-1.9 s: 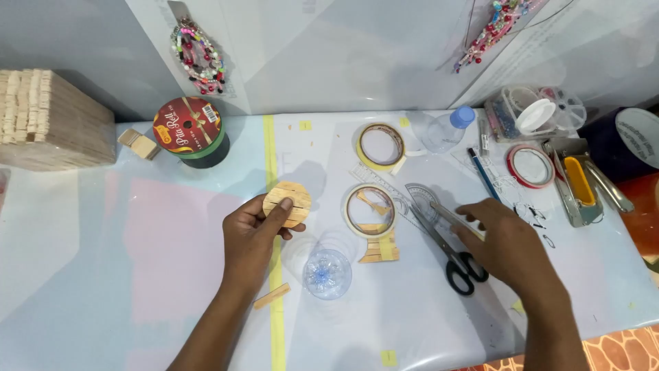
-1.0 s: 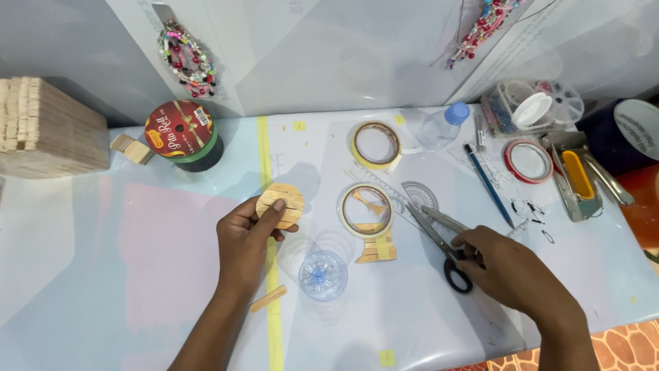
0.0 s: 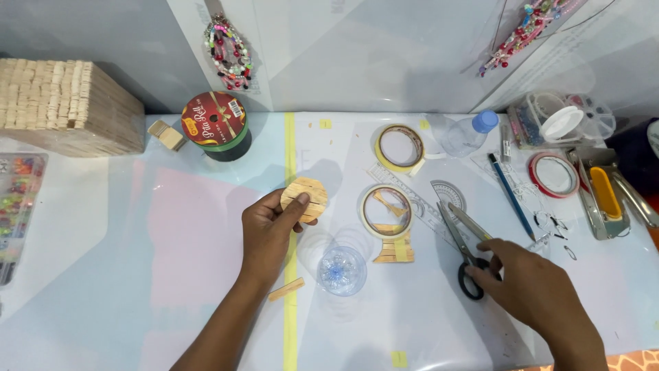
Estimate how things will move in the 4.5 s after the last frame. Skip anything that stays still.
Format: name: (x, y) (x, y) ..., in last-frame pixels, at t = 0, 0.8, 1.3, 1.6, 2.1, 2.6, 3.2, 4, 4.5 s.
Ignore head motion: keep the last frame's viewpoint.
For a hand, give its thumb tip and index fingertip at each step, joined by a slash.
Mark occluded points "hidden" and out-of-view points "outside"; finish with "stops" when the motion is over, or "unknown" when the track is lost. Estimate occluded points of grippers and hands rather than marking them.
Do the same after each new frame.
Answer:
round wooden stick disc: (305, 200) (308, 199) (310, 201) (309, 201) (310, 201) (314, 204) (319, 205) (318, 223) (325, 229)
black-handled scissors: (463, 250) (463, 250) (463, 250) (463, 250) (463, 250) (463, 250) (478, 246) (376, 232) (363, 238)
left hand: (305, 197)/(310, 208) (310, 198)/(315, 208) (312, 201)/(319, 201) (310, 200)/(314, 197) (313, 201)/(309, 192) (316, 203)/(317, 197) (320, 207)/(320, 199) (323, 221)/(310, 238) (329, 227)/(327, 238)
right hand: (471, 272)/(482, 252) (343, 287)/(330, 236) (401, 263)/(403, 217) (442, 247)/(439, 222) (460, 246)/(455, 227) (473, 285)/(472, 266) (496, 276)/(480, 255) (381, 269)/(370, 231) (372, 276)/(358, 233)

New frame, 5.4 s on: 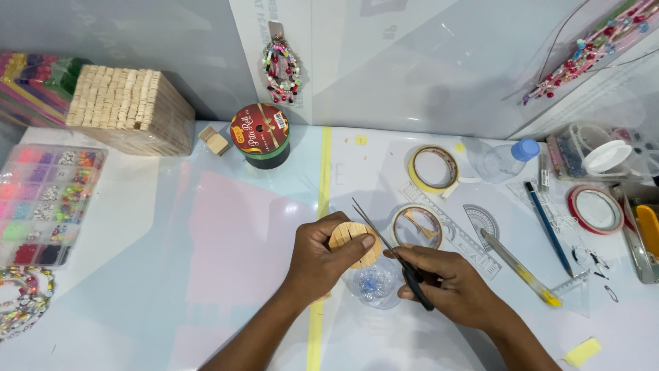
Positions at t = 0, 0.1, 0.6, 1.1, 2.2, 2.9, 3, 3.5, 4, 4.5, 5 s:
round wooden stick disc: (355, 244) (354, 245) (354, 249) (356, 250) (339, 215) (332, 214) (329, 213) (337, 208) (342, 209) (336, 206) (327, 200)
black-handled scissors: (395, 256) (395, 256) (399, 261) (402, 261) (429, 221) (428, 224) (428, 224) (459, 232) (475, 256) stops
clear plastic bottle bottom: (374, 283) (374, 283) (374, 283) (374, 283) (374, 283) (374, 283) (374, 283) (374, 283) (374, 283) (376, 275) (400, 290)
left hand: (370, 238)/(359, 252) (369, 239)/(357, 253) (372, 245)/(359, 255) (374, 246)/(352, 260) (348, 212)/(343, 205) (342, 206)/(335, 204) (336, 203)/(341, 203) (324, 199)/(342, 192) (321, 201)/(344, 198) (324, 199)/(341, 194) (315, 193)/(332, 191)
right hand: (401, 293)/(392, 247) (401, 294)/(391, 248) (407, 299)/(396, 251) (415, 296)/(400, 252) (426, 252)/(418, 221) (423, 251)/(418, 222) (423, 252)/(420, 220) (461, 261)/(469, 234) (482, 289)/(492, 254) (366, 305)/(371, 250) (383, 319)/(388, 262)

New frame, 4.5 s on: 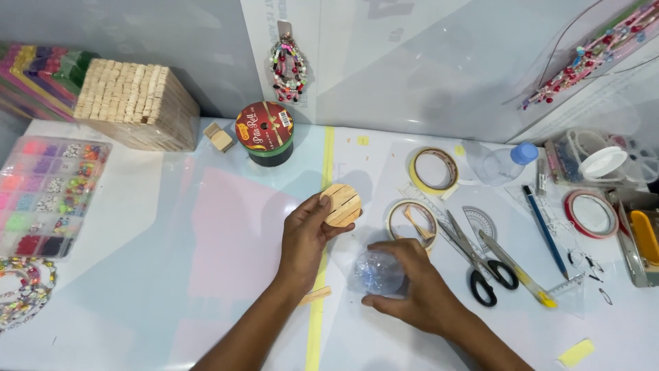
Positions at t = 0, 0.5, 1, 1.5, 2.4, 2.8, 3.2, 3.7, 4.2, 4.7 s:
round wooden stick disc: (340, 205) (331, 198) (331, 199) (333, 200) (363, 217) (365, 218) (370, 221) (377, 236) (381, 235) (364, 219)
clear plastic bottle bottom: (377, 274) (400, 286) hidden hidden (378, 225) (375, 221) (377, 224) (383, 238) (386, 237) (429, 209)
left hand: (328, 198)/(345, 193) (319, 191)/(336, 190) (316, 193)/(329, 185) (320, 195)/(333, 187) (333, 201)/(365, 199) (340, 204)/(368, 200) (347, 211)/(366, 212) (352, 221)/(373, 228) (379, 240)/(388, 224) (340, 202)/(362, 206)
right hand: (366, 304)/(372, 250) (384, 317)/(389, 262) (378, 277)/(371, 256) (378, 275)/(380, 276) (370, 254)/(381, 201) (366, 247)/(377, 197) (364, 252)/(382, 193) (367, 258)/(374, 209) (368, 260)/(372, 211) (403, 242)/(418, 176)

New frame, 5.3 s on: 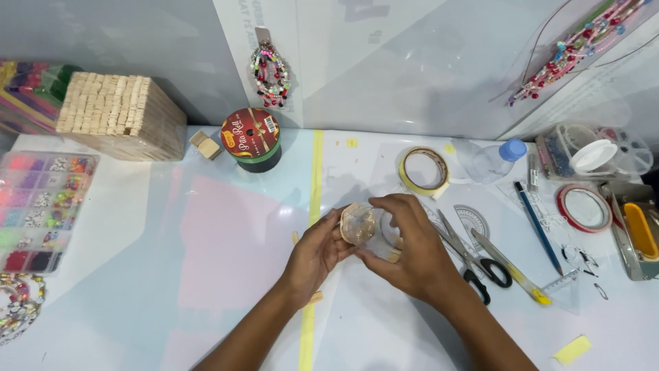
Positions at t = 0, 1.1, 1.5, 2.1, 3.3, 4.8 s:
round wooden stick disc: (358, 224) (362, 229) (360, 231) (360, 232) (345, 239) (346, 240)
clear plastic bottle bottom: (372, 230) (370, 237) (367, 236) (369, 234) (415, 304) (425, 296)
left hand: (331, 211)/(358, 203) (354, 231)/(365, 209) (347, 221)/(360, 213) (351, 218)/(363, 212) (328, 251)/(353, 246) (302, 262)/(294, 233)
right hand: (360, 252)/(370, 201) (357, 256)/(365, 209) (355, 256)/(364, 206) (355, 260)/(365, 206) (419, 340)/(400, 286) (504, 235)/(507, 220)

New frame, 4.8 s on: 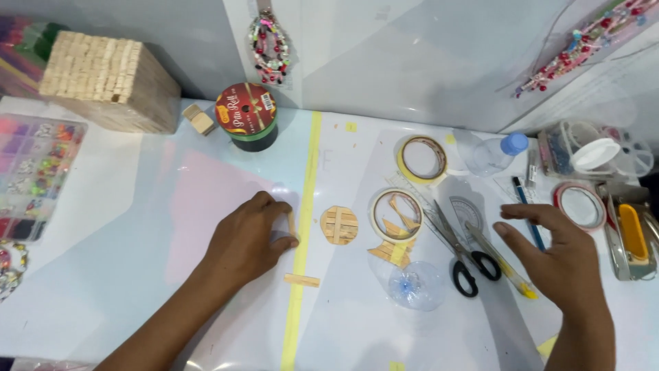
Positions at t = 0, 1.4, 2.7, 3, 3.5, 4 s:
taped wooden stick panel with curved notch: (393, 251) (391, 239) (429, 200) (454, 196) (390, 211) (310, 178)
left hand: (293, 244)/(287, 215) (293, 230)/(284, 207) (294, 227)/(285, 204) (290, 214)/(296, 196) (372, 221)/(370, 223) (293, 177)/(297, 170)
right hand: (499, 228)/(504, 213) (404, 248)/(407, 229) (430, 210)/(431, 211) (454, 205)/(455, 201) (393, 220)/(391, 220) (438, 197)/(435, 193)

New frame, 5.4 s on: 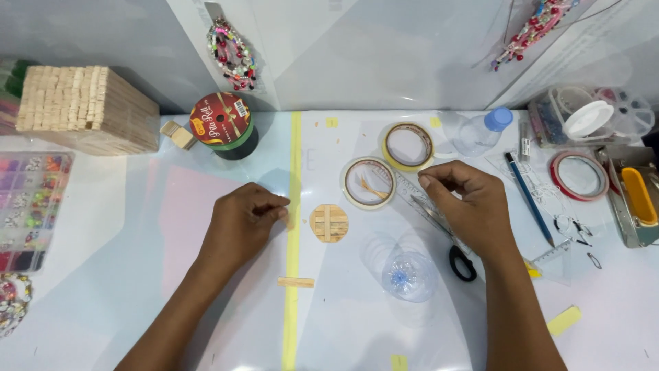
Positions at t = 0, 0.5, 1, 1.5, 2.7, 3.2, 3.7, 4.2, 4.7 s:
round wooden stick disc: (328, 223) (328, 223) (328, 223) (328, 223) (328, 216) (318, 217) (309, 220) (309, 220) hidden
short wooden stick piece: (295, 281) (295, 281) (295, 281) (295, 281) (295, 281) (291, 283) (297, 263) (342, 214) (348, 210)
short wooden stick piece: hidden (281, 245) (316, 214) (372, 211) (362, 238) (309, 322) stops
left hand: (280, 210)/(286, 200) (260, 233)/(268, 222) (305, 219)/(307, 199) (357, 202)/(359, 186) (333, 226)/(324, 204) (324, 219)/(320, 196) (314, 186)/(319, 183) (342, 210)/(346, 210) (348, 212)/(346, 223)
right hand: (426, 180)/(422, 176) (406, 194)/(401, 189) (390, 205)/(383, 202) (380, 217)/(378, 219) (381, 233)/(373, 229) (301, 288)/(307, 275) (310, 269)/(305, 265) (352, 229)/(348, 223) (357, 224)/(353, 224)

